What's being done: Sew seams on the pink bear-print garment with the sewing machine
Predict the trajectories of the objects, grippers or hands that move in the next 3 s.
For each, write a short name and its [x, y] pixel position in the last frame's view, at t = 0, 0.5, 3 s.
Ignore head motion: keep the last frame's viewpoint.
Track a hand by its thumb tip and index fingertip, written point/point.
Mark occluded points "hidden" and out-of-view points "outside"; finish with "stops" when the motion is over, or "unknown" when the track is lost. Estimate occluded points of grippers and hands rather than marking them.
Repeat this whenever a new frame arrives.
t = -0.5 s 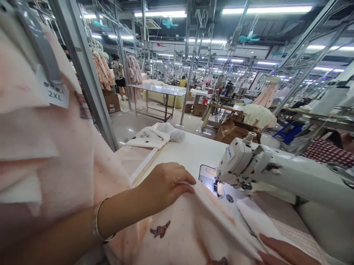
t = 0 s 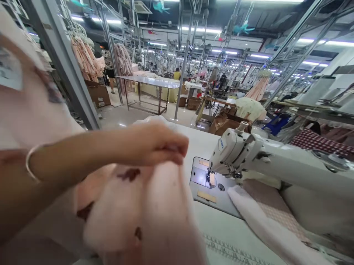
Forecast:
pink bear-print garment: [144, 213] [172, 209] [176, 186]
left hand: [185, 165]/[182, 169] [200, 182]/[202, 183] [213, 225]/[209, 219]

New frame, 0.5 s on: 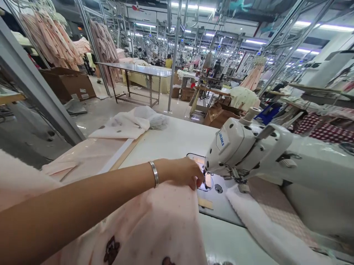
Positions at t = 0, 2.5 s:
pink bear-print garment: [158, 225] [163, 194]
left hand: [193, 186]/[196, 188] [209, 247]/[205, 235]

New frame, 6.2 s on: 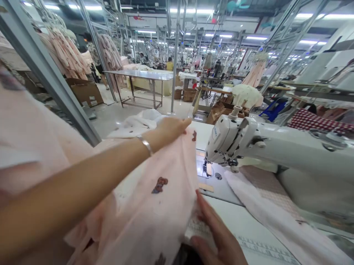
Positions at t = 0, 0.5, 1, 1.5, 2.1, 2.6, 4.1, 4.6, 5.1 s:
pink bear-print garment: [158, 195] [164, 196] [167, 202] [170, 201] [168, 206] [168, 197] [172, 180] [166, 174] [159, 169]
left hand: [184, 131]/[184, 128] [191, 183]/[190, 184] [201, 180]/[200, 182] [199, 177]/[197, 179] [199, 176]/[197, 180] [198, 192]/[200, 189] [201, 161]/[200, 160] unknown
right hand: [201, 241]/[199, 210] [197, 223]/[193, 210] [202, 226]/[192, 222] [209, 226]/[197, 225] [208, 231]/[197, 231] [211, 230]/[202, 233] [209, 180]/[204, 178] [149, 172]/[148, 156] [215, 200]/[206, 188]

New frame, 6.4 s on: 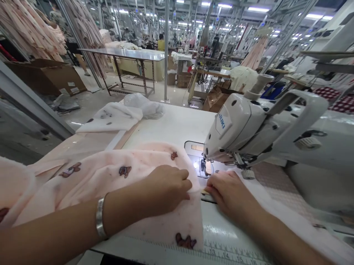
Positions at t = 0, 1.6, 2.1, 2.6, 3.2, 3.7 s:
pink bear-print garment: [136, 184] [143, 171] [145, 167] [168, 212] [171, 219] [180, 200]
left hand: [185, 193]/[181, 192] [196, 184]/[201, 176] [193, 169]/[195, 166] [199, 215]/[211, 206] [208, 202]/[206, 183] [207, 193]/[202, 169]
right hand: [206, 183]/[209, 190] [219, 167]/[222, 171] unknown

